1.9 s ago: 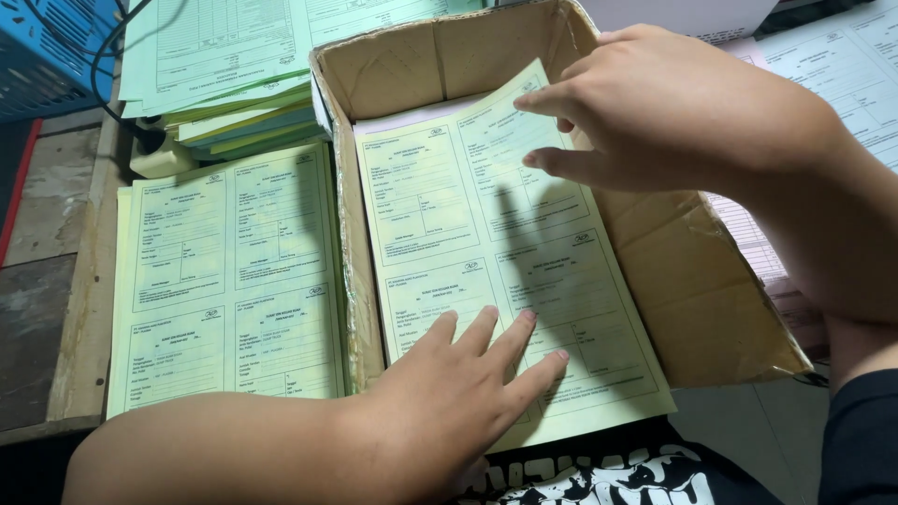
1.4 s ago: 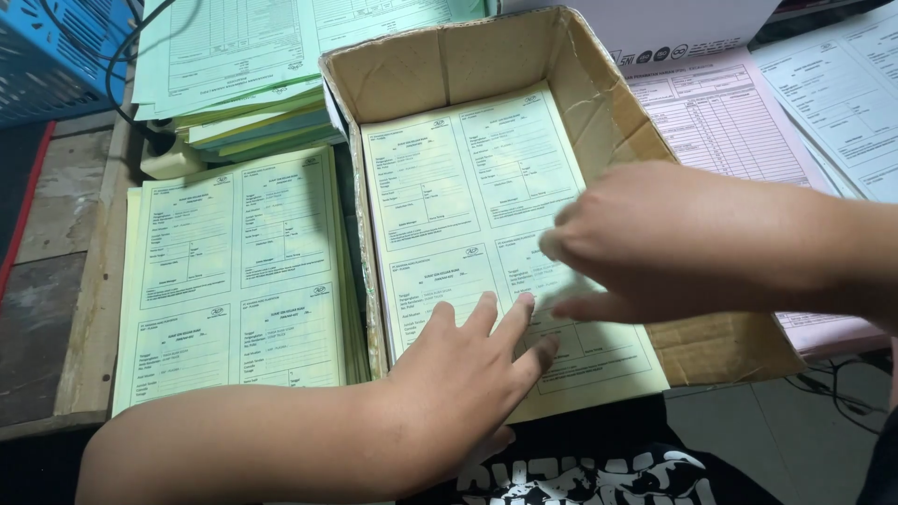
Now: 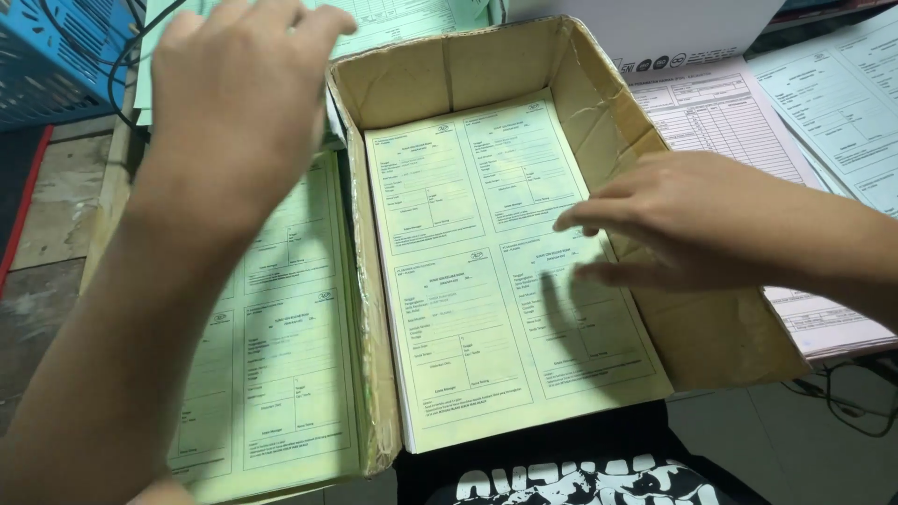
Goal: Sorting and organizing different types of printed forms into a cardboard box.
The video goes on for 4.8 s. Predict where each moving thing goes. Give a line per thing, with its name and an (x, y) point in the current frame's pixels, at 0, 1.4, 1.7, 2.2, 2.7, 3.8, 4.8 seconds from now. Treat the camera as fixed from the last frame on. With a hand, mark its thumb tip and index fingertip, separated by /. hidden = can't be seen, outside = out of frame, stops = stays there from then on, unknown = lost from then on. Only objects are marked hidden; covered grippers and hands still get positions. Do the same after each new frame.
green table form sheet: (358, 25) outside (330, 43) (547, 205) (556, 227) (497, 249) (500, 232)
left hand: (301, 64)/(344, 14) (271, 19)/(271, 14) (298, 69)/(297, 85) (522, 276)/(493, 276) (439, 253)/(447, 247) (428, 394)/(406, 420) (468, 451)/(475, 330)
right hand: (581, 286)/(559, 236) (482, 125)/(473, 78) (533, 128)/(539, 34) (702, 138)/outside (755, 298)/(677, 247) (626, 409)/(578, 351) (641, 256)/(625, 173)

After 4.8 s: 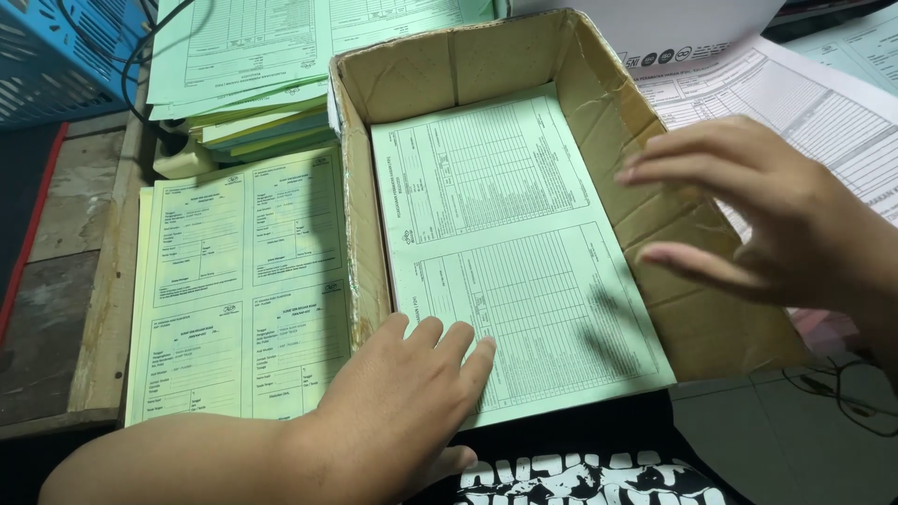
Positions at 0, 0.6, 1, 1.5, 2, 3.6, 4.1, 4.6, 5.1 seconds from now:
green table form sheet: (505, 241) (502, 241) (501, 221) stops
white four-panel form sheet: (856, 49) (856, 49) (856, 49) (856, 49) (856, 49) outside (892, 150) outside (789, 161)
pink checklist form sheet: (786, 119) (786, 119) (786, 119) (786, 119) (776, 176) (717, 152) stops
left hand: (474, 461)/(481, 340) (513, 434)/(531, 324) (651, 391)/(763, 312) (761, 343)/(735, 328) (730, 305)/(711, 281) (733, 334)/(725, 288) (761, 313)/(752, 267) (796, 195)/outside (610, 169)/(617, 158)
right hand: (648, 267)/(630, 186) (805, 342)/(738, 208) (774, 397)/(680, 273) (743, 353)/(712, 237) (838, 266)/(815, 199) outside outside outside (817, 229)/(792, 157)

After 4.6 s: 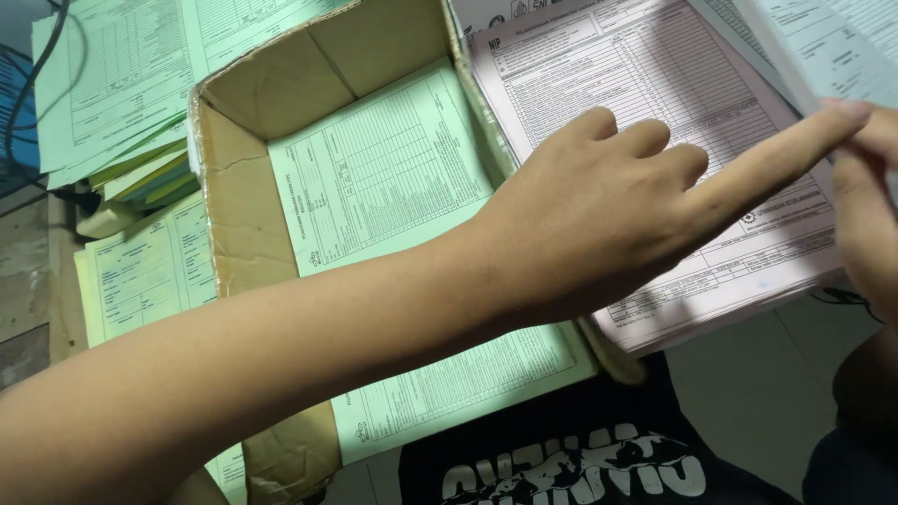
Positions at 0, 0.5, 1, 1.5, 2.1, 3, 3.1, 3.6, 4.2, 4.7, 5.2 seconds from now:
white four-panel form sheet: (835, 56) (475, 213) (249, 262) (326, 287) (332, 260) (331, 256) (329, 254) (328, 254) (318, 261) (321, 259) (332, 253)
left hand: (649, 170)/(812, 128) (360, 218)/(352, 210) (281, 374)/(270, 345) (314, 435)/(330, 431) (348, 432)/(349, 379) (331, 411)/(337, 407) (335, 410)/(343, 417) (292, 413)/(307, 427) (286, 346)/(287, 328) (282, 356)/(274, 343) (292, 367)/(292, 363)
right hand: (827, 135)/(799, 121) (680, 205)/(649, 121) (528, 315)/(453, 293) (549, 354)/(468, 335) (555, 395)/(417, 327) (547, 385)/(417, 325) (543, 383)/(417, 325) (527, 338)/(499, 336) (474, 269)/(467, 273) (477, 279)/(447, 262) (476, 289)/(456, 274)

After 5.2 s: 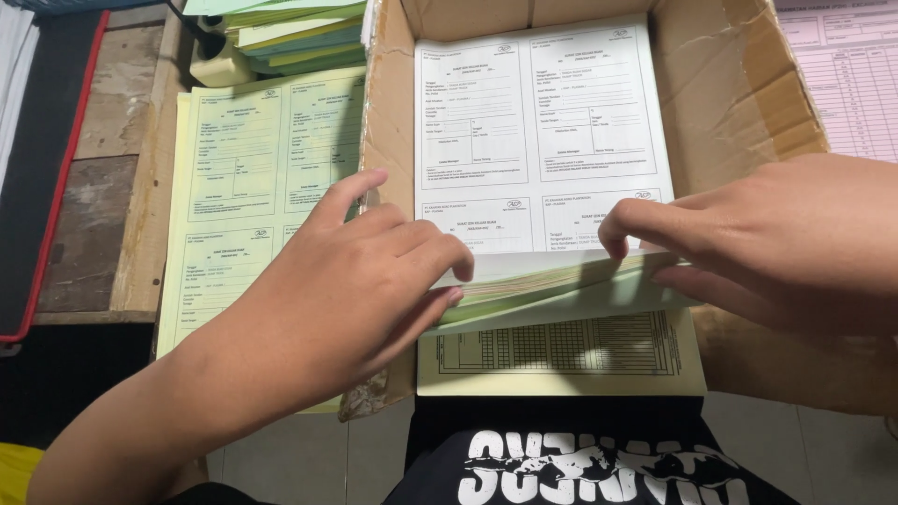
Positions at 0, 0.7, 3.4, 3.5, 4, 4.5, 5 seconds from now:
pink checklist form sheet: (849, 91) (849, 91) (849, 91) (823, 99) (739, 125) (644, 155) (542, 198)
stack of multicolored forms: (544, 224) (545, 227) (539, 203) (539, 203) (539, 203) hidden hidden
left hand: (459, 294)/(454, 290) (463, 294)/(447, 283) (468, 382)/(470, 334) (470, 389)/(470, 334) (565, 336)/(659, 203) (511, 300)/(538, 267) (426, 326)/(427, 349)

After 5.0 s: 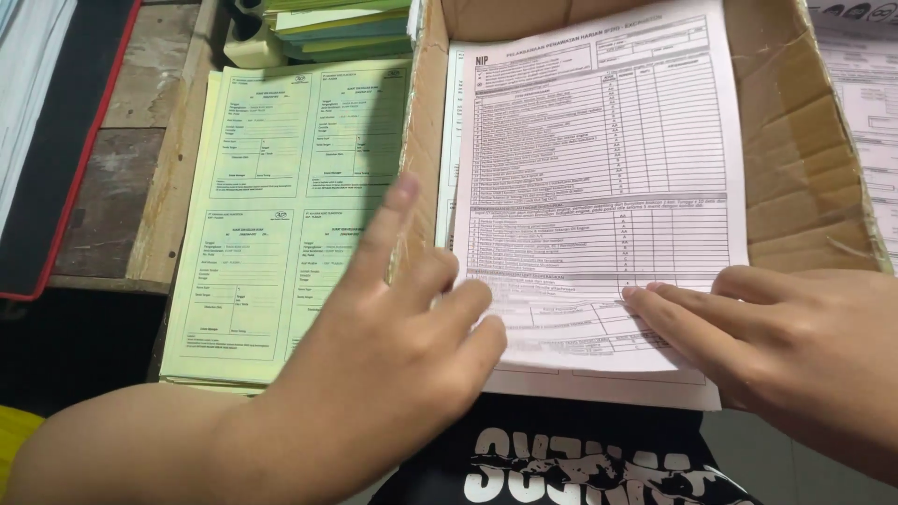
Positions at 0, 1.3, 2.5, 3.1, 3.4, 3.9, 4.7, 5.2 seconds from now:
pink checklist form sheet: (596, 196) (568, 209) (482, 247) stops
yellow four-panel form sheet: hidden hidden (270, 209) (254, 216) (227, 228) (446, 187) (559, 184) (561, 211)
left hand: (461, 315)/(460, 338) (446, 345)/(442, 383) (374, 371)/(335, 250) (295, 313)/(302, 249) (262, 364)/(260, 283) (404, 459)/(429, 322) (517, 288)/(551, 285) (462, 370)/(489, 384)
right hand: (684, 342)/(640, 291) (677, 393)/(703, 390) (453, 289)/(340, 241) (445, 280)/(391, 219) (385, 229)/(283, 131) (643, 134)/(626, 113) (702, 312)/(666, 267) (680, 363)/(649, 345)

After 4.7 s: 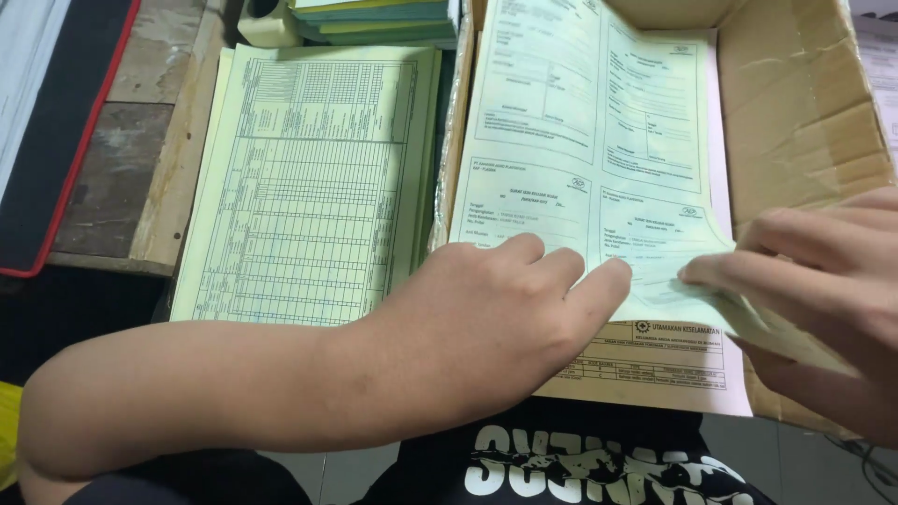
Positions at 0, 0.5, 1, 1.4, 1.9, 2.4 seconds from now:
yellow four-panel form sheet: (596, 182) (587, 210) (591, 206) (591, 188) (593, 186) (587, 193)
left hand: (543, 287)/(579, 286) (478, 369)/(505, 384) (496, 365)/(515, 393) (505, 347)/(527, 372) (505, 334)/(499, 350) (578, 296)/(570, 184)
right hand: (727, 318)/(692, 271) (694, 369)/(663, 349) (674, 433)/(665, 414) (680, 467)/(679, 443) (675, 415)/(668, 347) (725, 219)/(730, 132)

